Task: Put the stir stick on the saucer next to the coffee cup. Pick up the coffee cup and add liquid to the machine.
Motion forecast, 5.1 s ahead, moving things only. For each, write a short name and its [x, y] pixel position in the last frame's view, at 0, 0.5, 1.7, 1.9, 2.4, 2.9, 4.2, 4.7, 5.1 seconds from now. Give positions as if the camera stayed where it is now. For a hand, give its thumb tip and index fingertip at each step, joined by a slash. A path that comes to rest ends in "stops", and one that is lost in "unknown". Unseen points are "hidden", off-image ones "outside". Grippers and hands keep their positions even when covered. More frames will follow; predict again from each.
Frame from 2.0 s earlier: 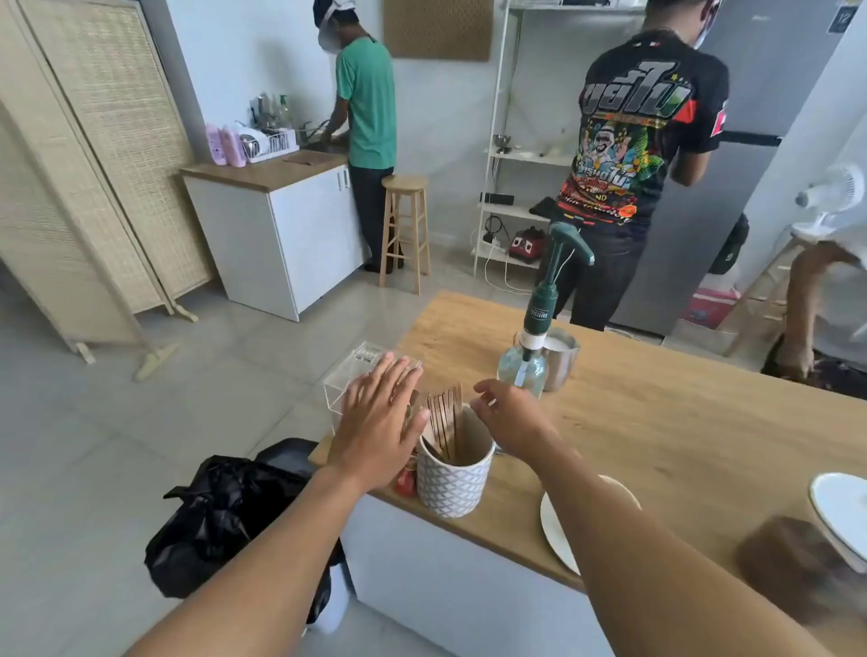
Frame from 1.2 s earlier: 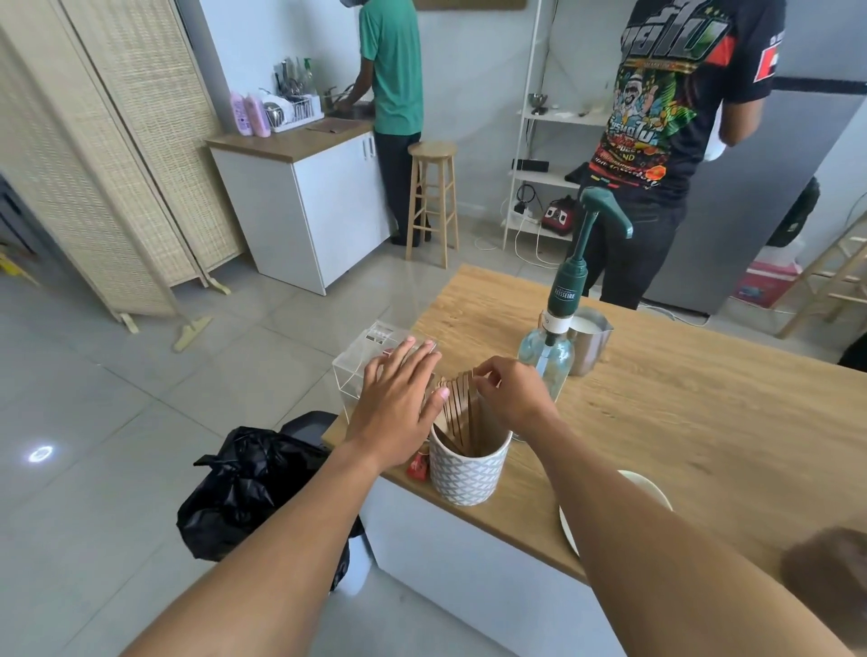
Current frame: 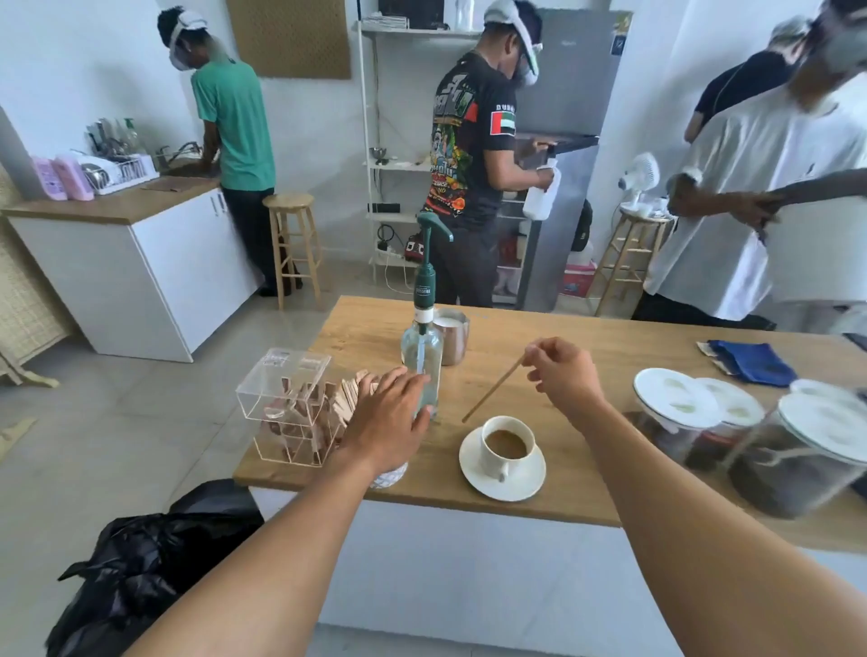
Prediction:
wooden stir stick: [493, 389] hidden [540, 444] [541, 445] [540, 444] [540, 446] [539, 439] stops
left hand: [428, 400]/[426, 371] [476, 437]/[477, 407] [467, 431]/[459, 431] [468, 433]/[460, 432] [466, 442]/[460, 439] [466, 440]/[463, 438] [504, 469]/[485, 422] [512, 469]/[495, 427] [511, 465]/[501, 423]
right hand: [532, 344]/[527, 351] [597, 397]/[593, 403] [533, 431]/[529, 436] [532, 433]/[529, 435] [528, 430]/[526, 430] [530, 431]/[526, 433] [520, 473]/[526, 430] [511, 477]/[513, 429] [511, 469]/[512, 428]

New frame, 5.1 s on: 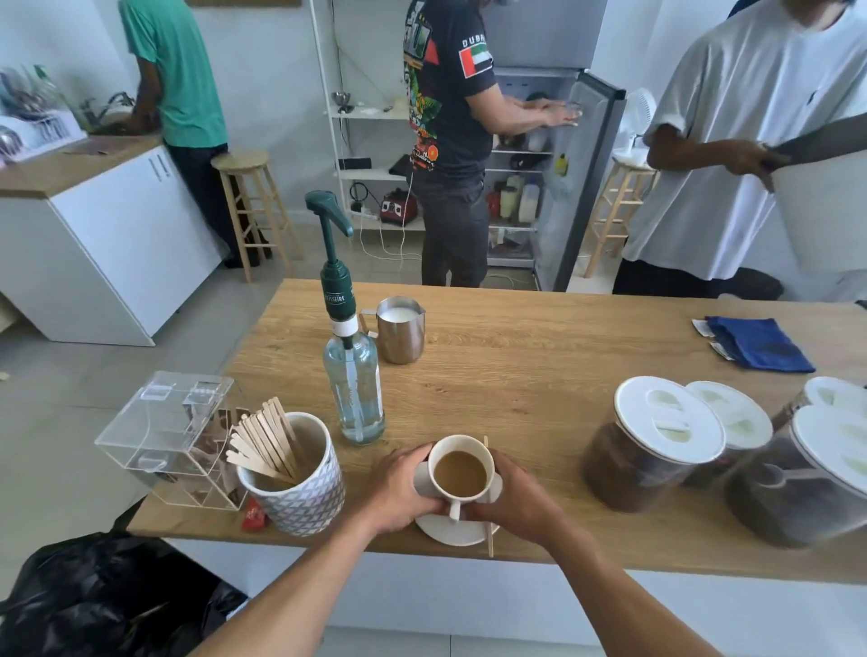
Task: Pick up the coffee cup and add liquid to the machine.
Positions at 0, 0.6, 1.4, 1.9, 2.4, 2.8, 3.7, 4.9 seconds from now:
white coffee cup: [461, 474] [445, 387] [377, 300] [365, 295] [360, 290] [368, 282] [383, 293] [472, 419]
left hand: [456, 509]/[449, 447] [437, 429]/[431, 374] [316, 259]/[308, 256] [333, 171]/[342, 193] [333, 171]/[346, 194] [336, 173]/[345, 214] [300, 156]/[340, 216] [460, 460]/[462, 393]
right hand: [455, 515]/[460, 458] [436, 432]/[450, 371] [355, 344]/[387, 286] [338, 334]/[378, 276] [334, 328]/[373, 275] [340, 318]/[380, 261] [354, 336]/[394, 271] [462, 469]/[478, 398]

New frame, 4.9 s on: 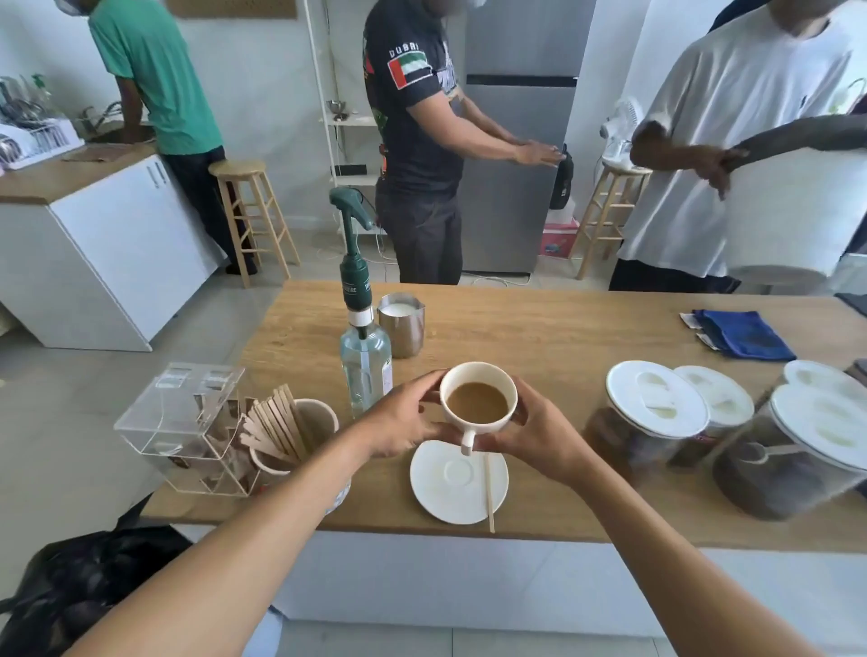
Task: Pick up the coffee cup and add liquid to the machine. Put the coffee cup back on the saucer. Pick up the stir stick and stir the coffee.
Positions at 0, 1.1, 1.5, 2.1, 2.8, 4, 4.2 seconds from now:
wooden stir stick: [489, 488] [489, 488] [489, 488] [489, 488] [489, 488] [513, 403] [494, 397]
white coffee cup: [477, 402] [462, 451] stops
left hand: [466, 440]/[467, 378] [471, 481]/[450, 428] [468, 486]/[445, 436] [433, 496]/[419, 436] [406, 465]/[411, 446] stops
right hand: [469, 446]/[482, 383] [470, 489]/[467, 437] [469, 499]/[465, 446] [486, 494]/[493, 438] [499, 432]/[496, 448] [544, 349]/[543, 364] [535, 362]/[537, 369]

